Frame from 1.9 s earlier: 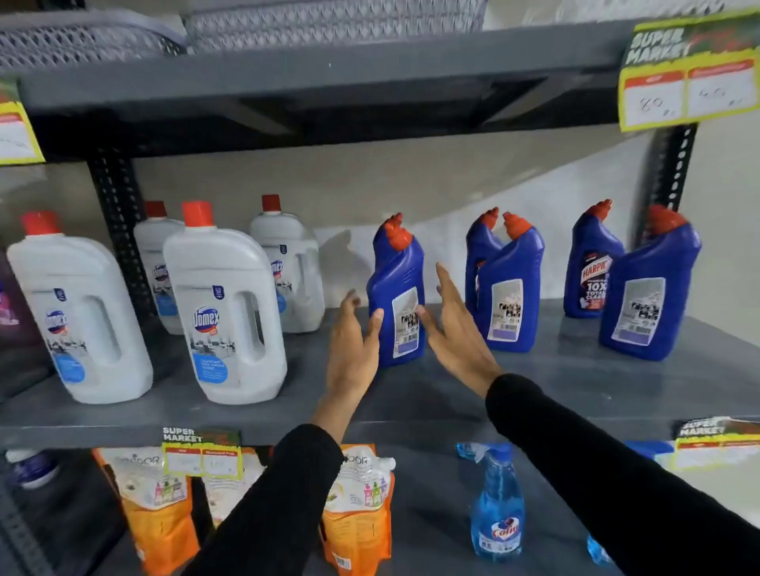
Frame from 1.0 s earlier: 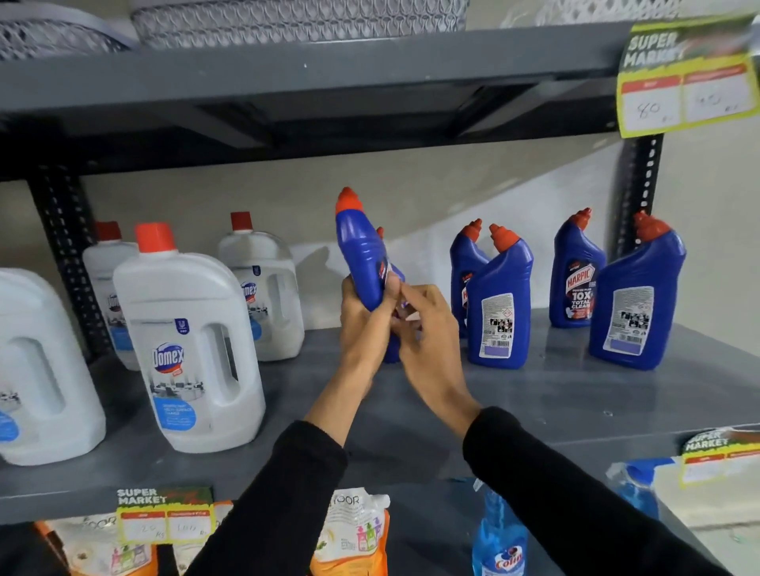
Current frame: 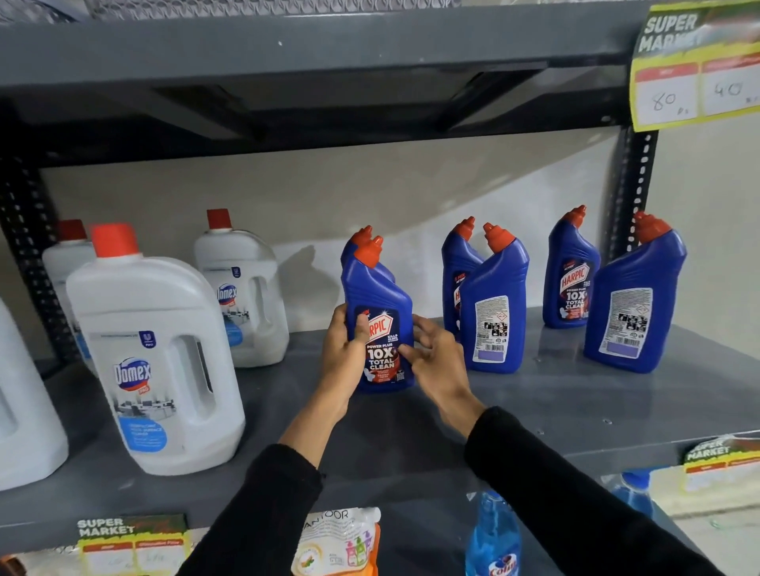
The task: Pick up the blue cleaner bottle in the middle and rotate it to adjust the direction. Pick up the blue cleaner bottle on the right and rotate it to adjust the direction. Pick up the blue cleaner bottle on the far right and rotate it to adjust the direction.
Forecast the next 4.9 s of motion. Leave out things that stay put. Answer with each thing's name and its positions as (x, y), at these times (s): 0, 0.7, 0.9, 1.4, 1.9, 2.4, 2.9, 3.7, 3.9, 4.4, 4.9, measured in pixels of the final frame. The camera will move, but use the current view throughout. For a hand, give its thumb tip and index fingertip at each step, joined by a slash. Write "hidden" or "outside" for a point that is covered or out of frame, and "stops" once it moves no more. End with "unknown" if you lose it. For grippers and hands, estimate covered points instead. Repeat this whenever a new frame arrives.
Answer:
blue Harpic cleaner bottle: (494, 308) (492, 308) (493, 306) (498, 237) (505, 283) (488, 310) stops
blue Harpic cleaner bottle: (633, 303) (633, 303) (633, 303) (633, 303) (633, 303) (633, 303) (633, 303) (644, 263) (655, 238) (618, 261) (601, 298)
left hand: (367, 318)/(365, 308) (466, 319)/(452, 306) (473, 321)/(463, 309) (524, 257)/(505, 252) (476, 282)/(492, 278) (465, 303)/(476, 302) (595, 256)/(577, 235) (680, 277)/(640, 277) (718, 256)/(678, 250) (622, 277)/(612, 259) (607, 308)/(591, 291)
right hand: (399, 352)/(406, 317) (513, 324)/(524, 296) (510, 329)/(512, 306) (531, 295)/(521, 265) (505, 316)/(516, 283) (496, 334)/(503, 309) (604, 266)/(630, 221) (650, 304)/(653, 289) (662, 288)/(656, 268) (634, 305)/(648, 271) (624, 332)/(626, 306)

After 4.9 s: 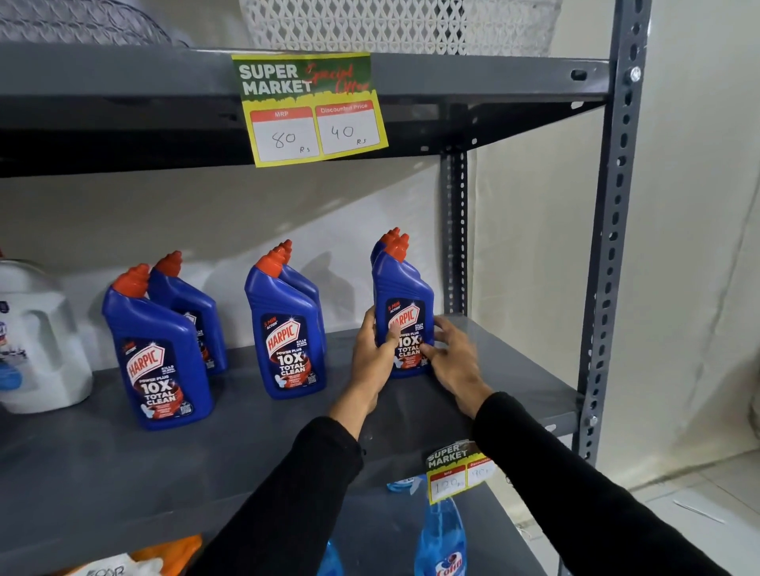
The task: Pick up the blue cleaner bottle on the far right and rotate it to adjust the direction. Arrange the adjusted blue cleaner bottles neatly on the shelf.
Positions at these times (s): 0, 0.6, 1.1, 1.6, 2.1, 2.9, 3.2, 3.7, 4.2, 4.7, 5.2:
blue Harpic cleaner bottle: (159, 356) (159, 356) (159, 356) (159, 356) (159, 356) (159, 356) (159, 356) (159, 356) (159, 356) (159, 356) (141, 367)
blue Harpic cleaner bottle: (286, 333) (286, 333) (286, 333) (286, 333) (286, 333) (290, 341) (288, 346) (284, 353) stops
blue Harpic cleaner bottle: (404, 314) (413, 320) (429, 328) stops
left hand: (398, 324)/(390, 308) (402, 364)/(393, 351) (416, 378)/(405, 361) (422, 376)/(408, 357) (258, 358)/(266, 347) (226, 359)/(271, 363) (223, 366)/(270, 372) (219, 375)/(278, 391) (56, 406)/(90, 364) (40, 384)/(142, 375) (30, 402)/(129, 400)
right hand: (424, 345)/(431, 320) (433, 355)/(438, 337) (454, 368)/(458, 351) (459, 371)/(463, 348) (339, 335)/(341, 318) (326, 340)/(299, 356) (329, 349)/(299, 363) (327, 356)/(301, 364) (208, 382)/(228, 341) (189, 355)/(176, 370) (151, 375)/(154, 395)

